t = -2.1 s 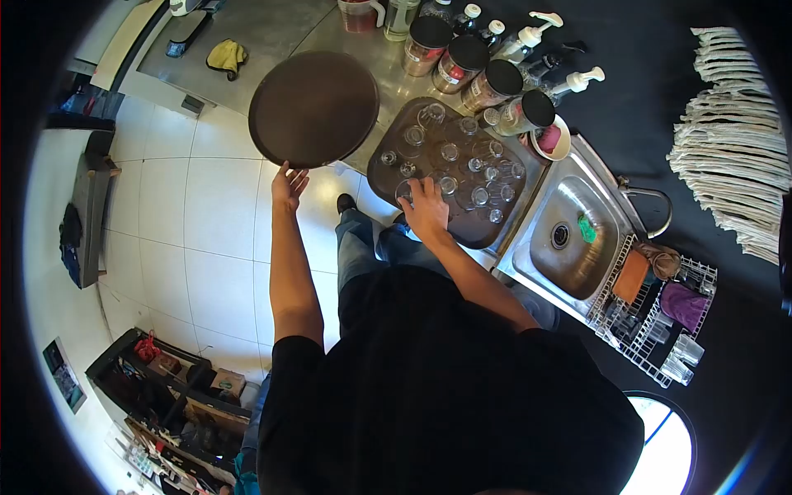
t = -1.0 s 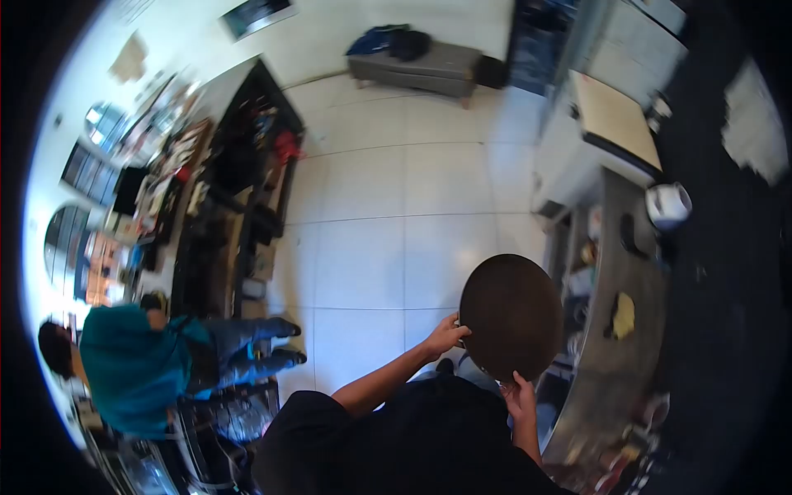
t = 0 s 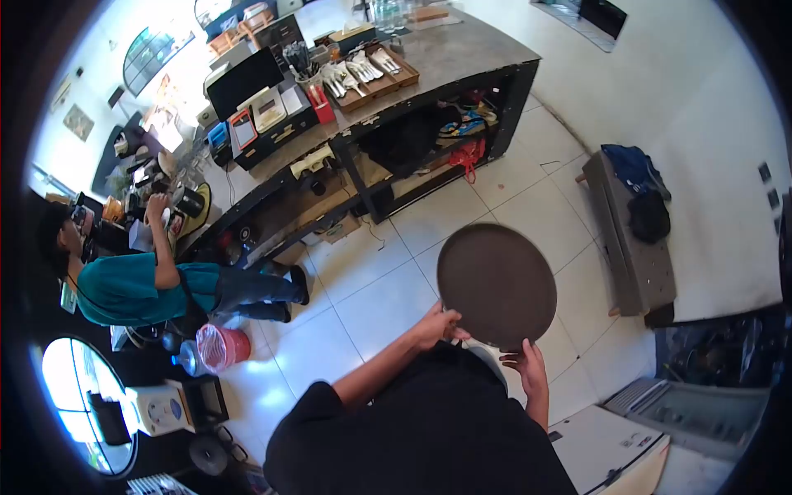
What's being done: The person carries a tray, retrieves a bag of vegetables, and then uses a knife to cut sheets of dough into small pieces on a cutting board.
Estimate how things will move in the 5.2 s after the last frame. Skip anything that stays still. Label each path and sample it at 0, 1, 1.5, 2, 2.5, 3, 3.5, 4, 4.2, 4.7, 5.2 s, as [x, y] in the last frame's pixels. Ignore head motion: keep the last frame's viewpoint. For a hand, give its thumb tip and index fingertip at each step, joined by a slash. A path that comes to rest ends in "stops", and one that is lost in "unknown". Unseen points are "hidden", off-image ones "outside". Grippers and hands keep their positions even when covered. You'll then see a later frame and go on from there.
round brown serving tray: [496, 286] [484, 44] [498, 40] hidden hidden hidden hidden hidden hidden hidden hidden
left hand: [460, 312]/[460, 300] [469, 75]/[466, 77] [540, 95]/[543, 102] [690, 294]/[700, 300] [713, 342]/[704, 338] [729, 355]/[727, 355] [751, 342]/[749, 342] [741, 319]/[740, 318] [739, 308]/[738, 308] [740, 255]/[738, 254] [736, 191]/[734, 190]
right hand: [527, 338]/[515, 340] [599, 165]/[594, 173] [611, 217]/[604, 219] [697, 294]/[693, 278] [713, 341]/[710, 333] [729, 383]/[725, 383] [746, 352]/[743, 355] [747, 314]/[746, 318] [747, 300]/[745, 302] [744, 259]/[741, 261] [735, 206]/[734, 207]

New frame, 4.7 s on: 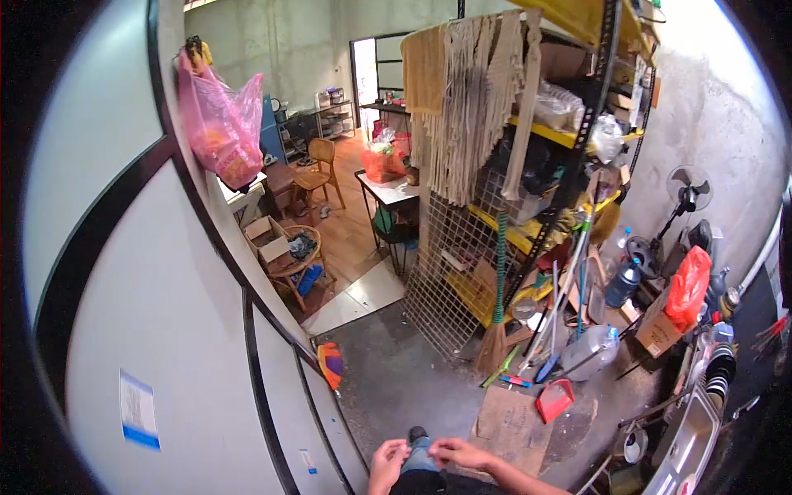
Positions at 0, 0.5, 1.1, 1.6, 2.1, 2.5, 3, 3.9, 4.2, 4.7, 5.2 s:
clear plastic bag of cabbage and carrots: [384, 139] [384, 139] [384, 139] [384, 139] [377, 145] [377, 138] [391, 122] [415, 138] [397, 122] hidden hidden
left hand: [403, 446]/[404, 442] [367, 292]/[371, 292] [330, 198]/[333, 201] [320, 156]/[322, 158] [370, 145]/[367, 150] [374, 145]/[373, 149] [391, 121]/[388, 125] [394, 151]/[396, 156] [347, 152]/[346, 155] [285, 152]/[287, 154] [248, 170]/[250, 171]
right hand: [431, 450]/[427, 455] [431, 309]/[430, 315] [360, 184]/[361, 188] [349, 161]/[350, 164] [385, 147]/[390, 147] [379, 142]/[382, 141] [403, 123]/[403, 124] [422, 139]/[424, 142] [374, 131]/[373, 136] [291, 142]/[296, 144] [256, 155]/[262, 155]

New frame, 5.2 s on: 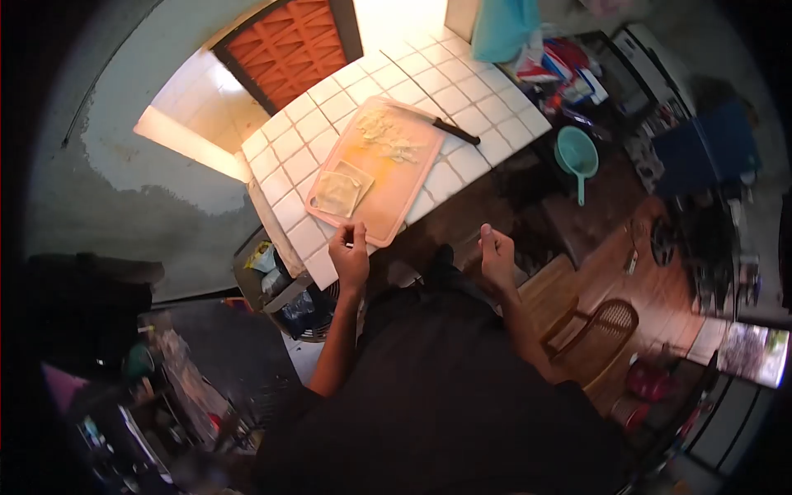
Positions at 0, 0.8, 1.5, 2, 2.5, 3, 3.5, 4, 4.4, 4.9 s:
black-handled kitchen knife: [433, 120] [439, 106] [346, 171] [361, 151] [389, 150] [390, 139] [391, 128] [404, 123] [396, 147] [424, 146]
single thin dough sheet: [342, 189] [342, 189] [342, 189] [336, 182] [330, 172] [330, 173] [313, 168] [393, 177] stops
left hand: [360, 223]/[364, 231] [340, 190]/[315, 188] [335, 182]/[326, 180] [323, 177]/[319, 176] [354, 182]/[349, 184] [352, 181]/[348, 185] [328, 184]/[326, 188] [394, 204]/[394, 206] [387, 187]/[384, 190] [390, 185]/[368, 180]
right hand: [482, 226]/[483, 249] [454, 136]/[459, 127] [369, 181]/[372, 170] [376, 175]/[377, 175] [401, 179]/[403, 182] unknown

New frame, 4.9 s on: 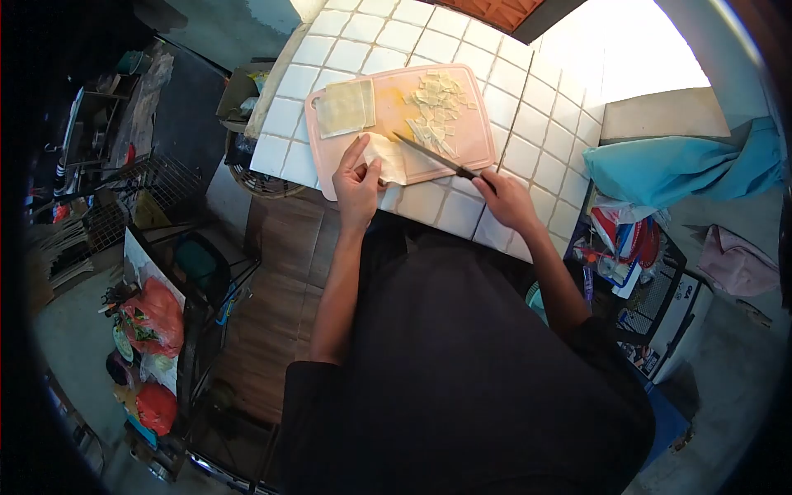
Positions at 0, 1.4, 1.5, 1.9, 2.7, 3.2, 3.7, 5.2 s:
black-handled kitchen knife: [448, 163] [442, 163] [437, 162] [423, 170] [419, 176] [418, 173] [434, 195] [418, 179]
left hand: [379, 160]/[369, 135] [382, 168]/[362, 146] [383, 167]/[362, 144] [398, 158]/[384, 136] [399, 159]/[388, 138] [399, 159]/[388, 138] [400, 158]/[388, 136] [397, 163]/[380, 143]
right hand: [475, 181]/[486, 187] [461, 191]/[462, 189] [455, 188]/[454, 197] [443, 195]/[447, 197] [434, 199]/[443, 204] [432, 194]/[440, 198] [450, 219]/[458, 224] [437, 204]/[444, 211]

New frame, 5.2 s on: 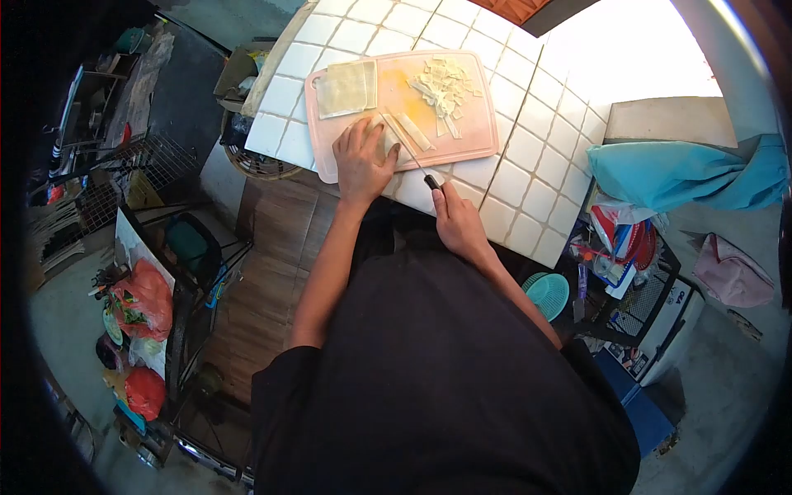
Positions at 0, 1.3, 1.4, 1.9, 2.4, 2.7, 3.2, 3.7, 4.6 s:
black-handled kitchen knife: [418, 165] [411, 162] [415, 163] [435, 194] [442, 182] [418, 168] [408, 162] stops
left hand: [398, 147]/[382, 126] [391, 149]/[381, 126] [391, 149]/[382, 126] [390, 146]/[382, 124] [398, 158]/[380, 129] [397, 169]/[377, 137] [398, 166]/[380, 142] [386, 174]/[382, 162] [394, 167]/[391, 160]
right hand: [437, 192]/[443, 199] [426, 189]/[435, 195] [429, 190]/[438, 196] [450, 218]/[458, 224] [458, 208]/[464, 215] [438, 193]/[445, 199] [428, 187]/[438, 193] stops

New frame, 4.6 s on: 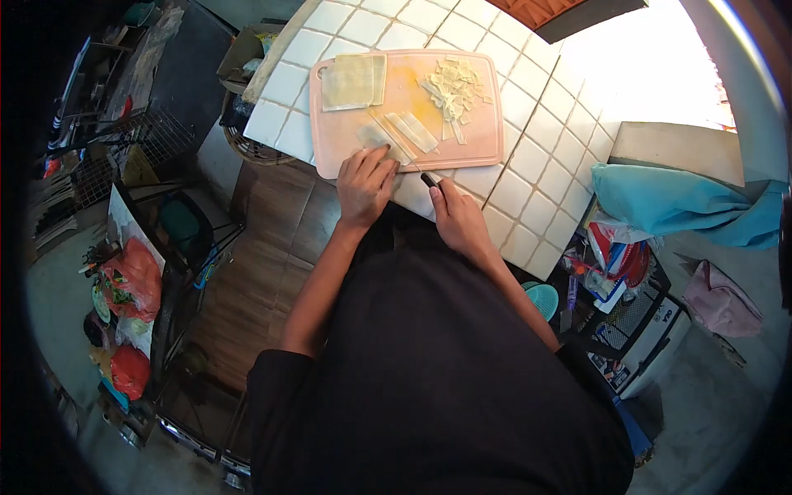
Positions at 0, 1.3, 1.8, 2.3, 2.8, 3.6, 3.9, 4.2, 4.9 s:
black-handled kitchen knife: [413, 166] [411, 161] [414, 171] [402, 152] [439, 193] [412, 162] [405, 165] [399, 165] [396, 167]
left hand: [396, 168]/[393, 161] [388, 153]/[389, 128] [387, 157]/[390, 127] [388, 158]/[389, 127] [391, 157]/[390, 127] [376, 152]/[363, 129] [376, 155]/[364, 128] [375, 155]/[369, 123] [374, 156]/[376, 127]
right hand: [433, 190]/[442, 196] [431, 183]/[442, 189] [429, 191]/[439, 196] [424, 178]/[434, 184] [459, 219]/[468, 224] [434, 188]/[440, 198] [426, 188]/[436, 198] [419, 191]/[430, 196] [419, 192]/[430, 197]

